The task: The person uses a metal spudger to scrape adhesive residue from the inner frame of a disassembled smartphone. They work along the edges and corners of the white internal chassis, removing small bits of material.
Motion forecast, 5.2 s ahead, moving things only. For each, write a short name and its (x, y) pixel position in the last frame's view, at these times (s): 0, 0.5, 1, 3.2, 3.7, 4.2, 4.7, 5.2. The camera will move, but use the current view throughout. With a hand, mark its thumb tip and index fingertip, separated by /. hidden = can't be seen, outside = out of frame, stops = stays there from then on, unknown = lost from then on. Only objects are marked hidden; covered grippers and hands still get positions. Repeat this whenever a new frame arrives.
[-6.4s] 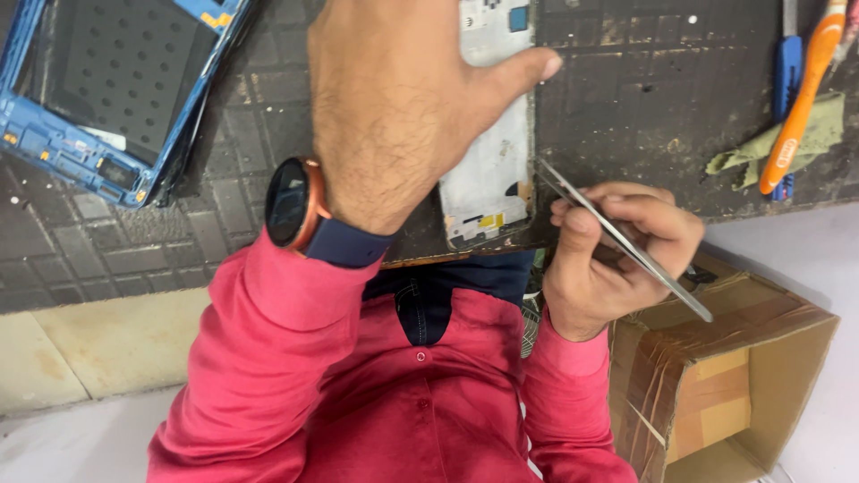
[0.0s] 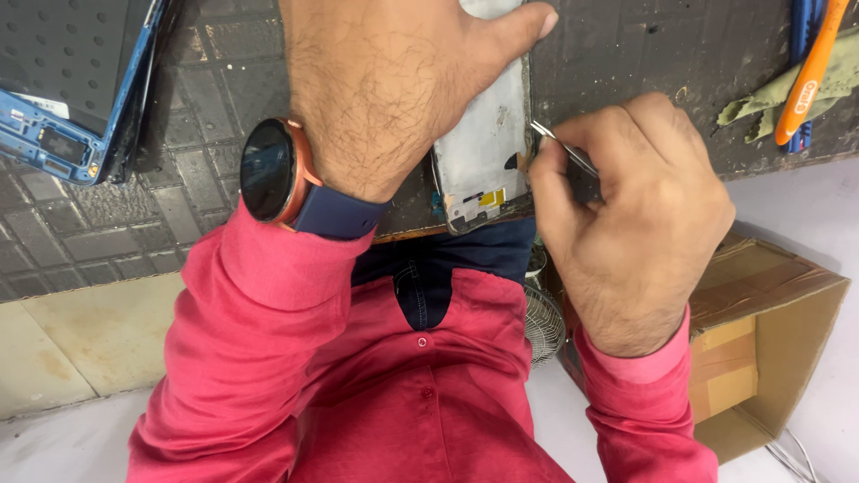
long metal tweezers (spudger): (585, 164) (586, 156) (591, 164) (611, 168) (603, 167) (597, 164) (600, 163) (612, 164)
right hand: (557, 146)/(571, 151) (553, 139)/(568, 144) (555, 140)/(565, 137) (569, 141)/(585, 142) (558, 133)/(573, 137) (557, 132)/(572, 135) (555, 131)/(569, 123) (566, 141)/(582, 133)

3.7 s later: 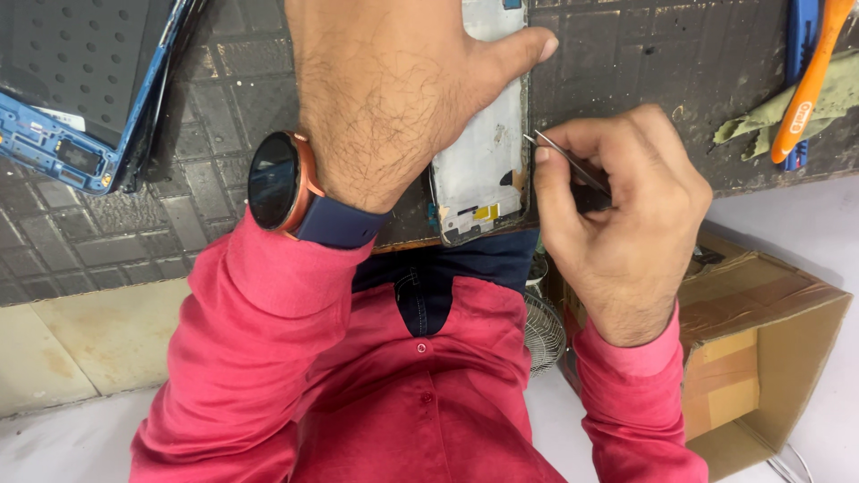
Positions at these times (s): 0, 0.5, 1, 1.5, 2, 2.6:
long metal tweezers (spudger): (591, 177) (585, 175) (587, 173) (598, 175) (635, 134) (697, 141)
right hand: (548, 145)/(561, 149) (547, 144)/(560, 147) (545, 142)/(558, 135) (555, 152)/(569, 145) (618, 106)/(626, 83) (671, 82)/(687, 74)

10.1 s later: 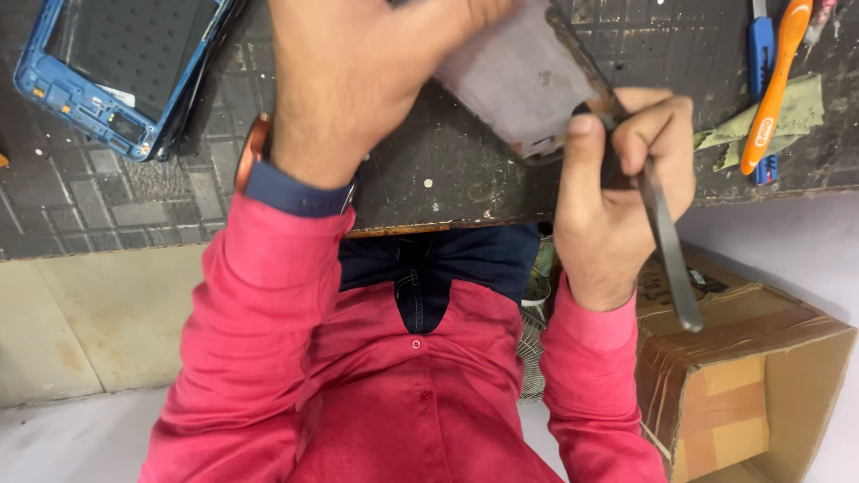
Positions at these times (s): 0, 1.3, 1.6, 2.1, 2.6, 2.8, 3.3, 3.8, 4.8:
white smartphone inner chassis: (499, 60) (470, 131) (463, 138) (460, 130) (461, 129) (462, 130) (464, 126) (453, 121) (440, 113)
long metal tweezers (spudger): (644, 177) (709, 135) (717, 127) (702, 157) (698, 162) (694, 128) (680, 99) (682, 106) (687, 111)
right hand: (575, 113)/(611, 165) (613, 140)/(646, 124) (629, 130)/(648, 129) (611, 140)/(625, 143) (606, 137)/(622, 142) (608, 126)/(620, 132) (599, 117)/(598, 127) (640, 110)/(651, 108) (616, 101)/(629, 113)

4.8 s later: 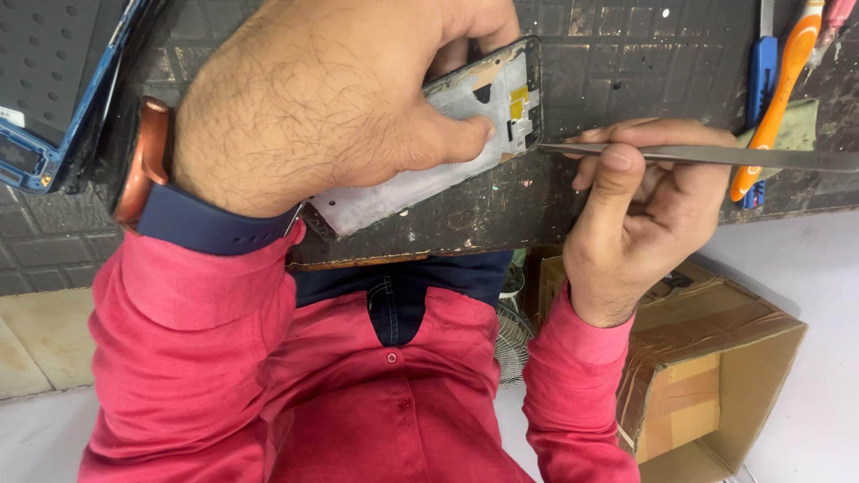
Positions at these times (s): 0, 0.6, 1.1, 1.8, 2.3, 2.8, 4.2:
white smartphone inner chassis: (419, 140) (420, 139) (416, 139) (443, 129) (430, 138) stops
long metal tweezers (spudger): (701, 154) (699, 154) (691, 141) (639, 140) (707, 157) (692, 153) (689, 164)
left hand: (483, 134)/(469, 72) (484, 135)/(469, 68) (483, 130)/(475, 55) (503, 115)/(490, 34) (486, 132)/(485, 66) (483, 137)/(485, 63) (484, 130)/(468, 66)
right hand: (622, 135)/(633, 146) (629, 131)/(636, 145) (621, 127)/(622, 141) (598, 148)/(593, 153) (661, 158)/(643, 144) (626, 142)/(628, 149) (619, 142)/(619, 156)

